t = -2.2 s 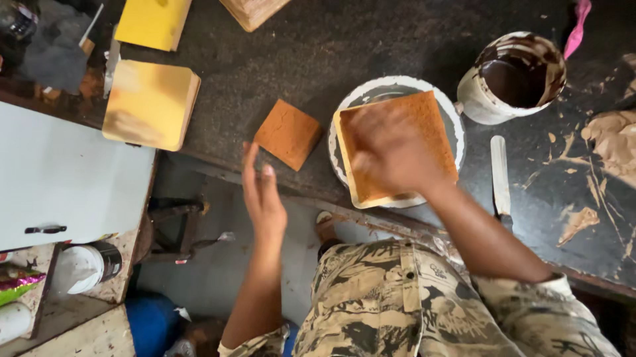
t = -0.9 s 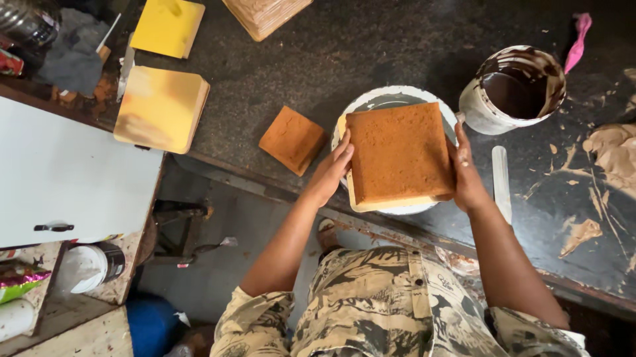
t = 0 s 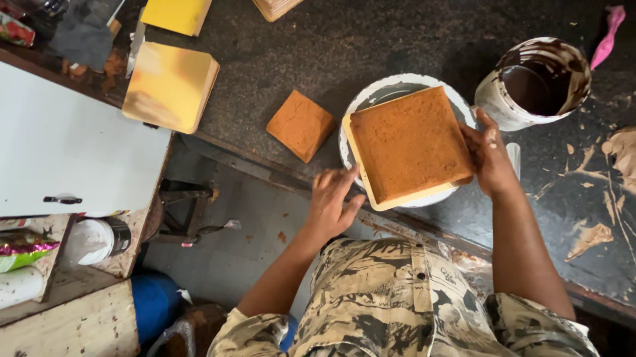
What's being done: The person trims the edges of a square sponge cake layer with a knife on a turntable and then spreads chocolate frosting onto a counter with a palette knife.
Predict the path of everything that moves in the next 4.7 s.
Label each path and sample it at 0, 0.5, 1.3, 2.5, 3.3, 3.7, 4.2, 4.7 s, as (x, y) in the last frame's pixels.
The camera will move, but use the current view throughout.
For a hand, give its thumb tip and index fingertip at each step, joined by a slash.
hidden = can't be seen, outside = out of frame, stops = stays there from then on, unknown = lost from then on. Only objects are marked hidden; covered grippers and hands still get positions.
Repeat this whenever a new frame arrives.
large square sponge cake: (410, 145) (405, 125) stops
gold cake board: (405, 150) (405, 126) stops
round white-rimmed turntable: (407, 141) (404, 118) stops
frosted cake with chocolate circle: (275, 6) (275, 6) (275, 6) (299, 20) (298, 34) (276, 69) (283, 59) (289, 39)
left hand: (361, 196)/(361, 168) (291, 138)/(289, 126) (236, 39)/(258, 50) (279, 53)/(287, 58) (229, 58)/(260, 47) (235, 89)/(257, 79) (247, 86)/(268, 73) (255, 80)/(283, 79)
right hand: (496, 130)/(479, 112) (462, 111)/(481, 75) outside (335, 31)/(307, 23) (336, 47)/(305, 42) (348, 65)/(317, 62) (365, 73)/(340, 82) (361, 82)/(339, 90)

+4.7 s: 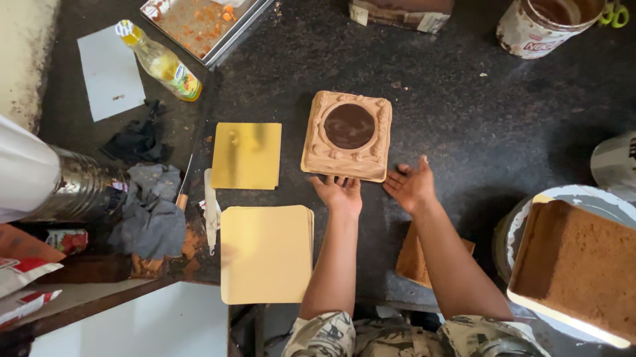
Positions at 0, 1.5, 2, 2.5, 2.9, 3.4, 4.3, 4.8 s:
large square sponge cake: (581, 270) (547, 274) (514, 261) (477, 245) (466, 241) (476, 246) (513, 254) (490, 244)
gold cake board: (578, 275) (544, 280) (511, 266) (476, 251) (468, 245) (477, 250) (512, 257) (503, 255)
round white-rimmed turntable: (578, 258) (549, 272) (517, 257) (479, 241) (467, 238) (476, 242) (515, 249) (506, 249)
frosted cake with chocolate circle: (348, 135) (430, 181) stops
black-handled palette knife: hidden outside (629, 305) outside outside outside outside outside
left hand: (307, 176)/(330, 163) outside/(511, 343) (472, 301)/(453, 276) (448, 296)/(424, 278) (441, 294)/(420, 276) (455, 297)/(430, 276) (490, 337)/(450, 309) (456, 310)/(456, 296)
right hand: (423, 155)/(395, 164) outside (609, 307)/(621, 284) (629, 299)/(617, 276) (622, 288)/(615, 264) (630, 308)/(629, 286) outside outside

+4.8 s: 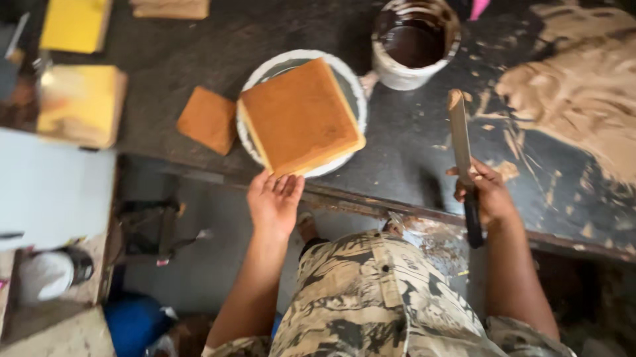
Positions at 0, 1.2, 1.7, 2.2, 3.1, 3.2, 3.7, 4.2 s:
large square sponge cake: (300, 116) (294, 113) (298, 107) (299, 113) (297, 104) (295, 103) (294, 113) (304, 122)
gold cake board: (301, 120) (293, 129) (293, 129) (293, 129) (291, 115) (289, 113) (288, 120) (298, 131)
black-handled palette knife: (465, 171) (384, 141) (378, 167) (408, 159) (351, 54) (351, 53) (366, 61) (401, 100)
left hand: (264, 173)/(279, 170) (266, 153)/(277, 147) (261, 147)/(274, 141) (259, 189)/(268, 180) (255, 153)/(245, 125) (260, 156)/(248, 125) (265, 168)/(254, 138) (279, 173)/(260, 154)
right hand: (470, 171)/(460, 154) (380, 151)/(372, 130) (355, 172)/(345, 149) (409, 199)/(387, 176) (317, 72)/(334, 56) (321, 76)/(335, 60) (336, 80)/(347, 67) (364, 119)/(375, 111)

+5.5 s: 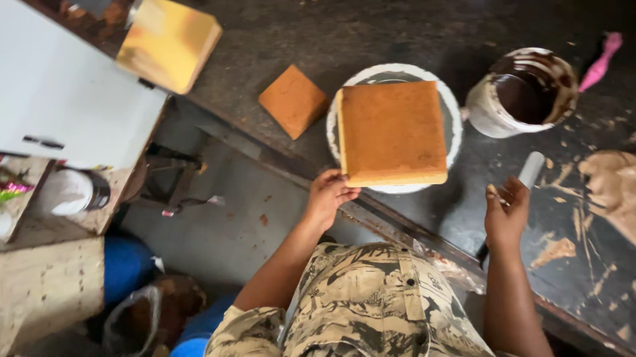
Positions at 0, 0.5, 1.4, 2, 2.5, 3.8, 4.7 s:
large square sponge cake: (393, 132) (415, 126) (415, 126) (415, 126) (415, 126) (417, 159) (433, 178)
gold cake board: (391, 137) (412, 128) (412, 128) (412, 128) (412, 128) (430, 161) (433, 180)
round white-rimmed turntable: (395, 129) (417, 121) (417, 121) (417, 121) (417, 121) (436, 159) (430, 167)
black-handled palette knife: (510, 206) (556, 250) stops
long wooden-handled serrated knife: hidden hidden hidden (184, 9) (214, 57) (482, 162) (553, 223)
left hand: (344, 178)/(346, 176) (349, 188)/(347, 183) (171, 59)/(162, 55) (170, 40)/(158, 35) (230, 151)/(232, 152) (470, 190)/(475, 146) (344, 182)/(374, 204)
right hand: (488, 191)/(510, 179) (468, 157)/(494, 141) (389, 144)/(411, 119) (332, 115)/(354, 95) (310, 121)/(335, 82) (466, 257)/(487, 226) (520, 269)/(535, 243)

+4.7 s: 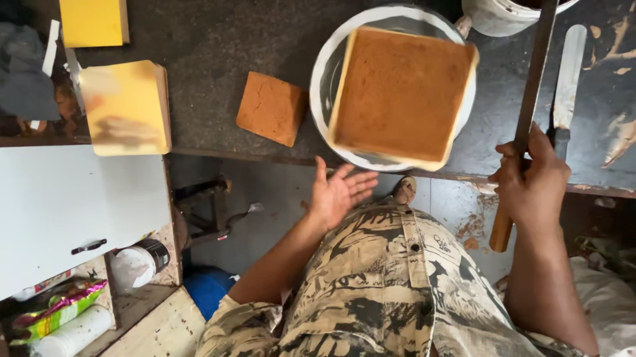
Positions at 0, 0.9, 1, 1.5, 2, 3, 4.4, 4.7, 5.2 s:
large square sponge cake: (403, 96) (398, 74) (396, 78) (393, 75) (393, 76) (392, 75) (376, 78) stops
gold cake board: (403, 99) (394, 81) (392, 81) (392, 81) (392, 81) (392, 81) (381, 84) stops
long wooden-handled serrated knife: (532, 89) (457, 69) (456, 65) (451, 59) (455, 80) (450, 71) (475, 85) (439, 72) (438, 75)
sponge crust strip: hidden hidden hidden hidden (456, 61) (456, 61) (489, 99) (491, 94) (491, 94)
left hand: (312, 152)/(354, 155) (414, 112)/(405, 71) (441, 87)/(430, 43) (440, 93)/(431, 42) (441, 94)/(432, 42) (442, 87)/(444, 39) (427, 80)/(422, 34) (425, 78)/(415, 30) (422, 77)/(413, 32)
right hand: (514, 155)/(520, 121) (467, 164)/(470, 138) (467, 163)/(468, 138) (470, 159)/(470, 135) (475, 168)/(472, 148) (464, 163)/(461, 144) (471, 165)/(477, 145) (452, 158)/(453, 136) (454, 166)/(454, 145)

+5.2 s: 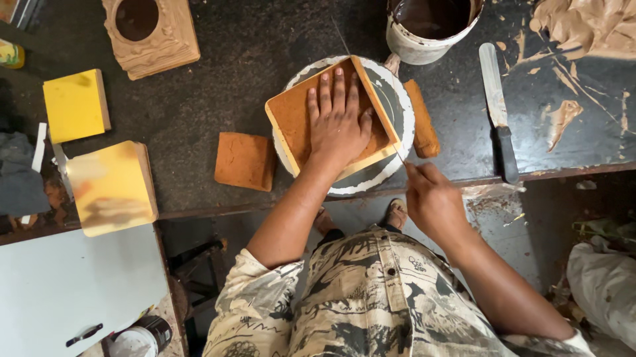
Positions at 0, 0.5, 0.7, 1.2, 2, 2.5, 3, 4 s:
large square sponge cake: (332, 121) (333, 120) (333, 120) (331, 119) (324, 119) (331, 117) (341, 110) (342, 113)
long wooden-handled serrated knife: (378, 109) (381, 114) (381, 109) (388, 131) (394, 147) (425, 109) (388, 103) (384, 96)
sponge crust strip: hidden (377, 99) (377, 99) (377, 99) (387, 123) (441, 117) stops
left hand: (367, 112)/(351, 76) (369, 111)/(353, 75) (370, 111)/(352, 75) (370, 110)/(352, 73) (367, 108)/(350, 69) (369, 134)/(367, 93) (378, 113)/(357, 73) (379, 120)/(364, 79)
right hand: (412, 184)/(407, 166) (418, 185)/(410, 165) (416, 183)/(410, 165) (422, 196)/(414, 177) (418, 207)/(416, 189) (446, 175)/(446, 158) (424, 184)/(416, 157) (419, 181)/(410, 154)

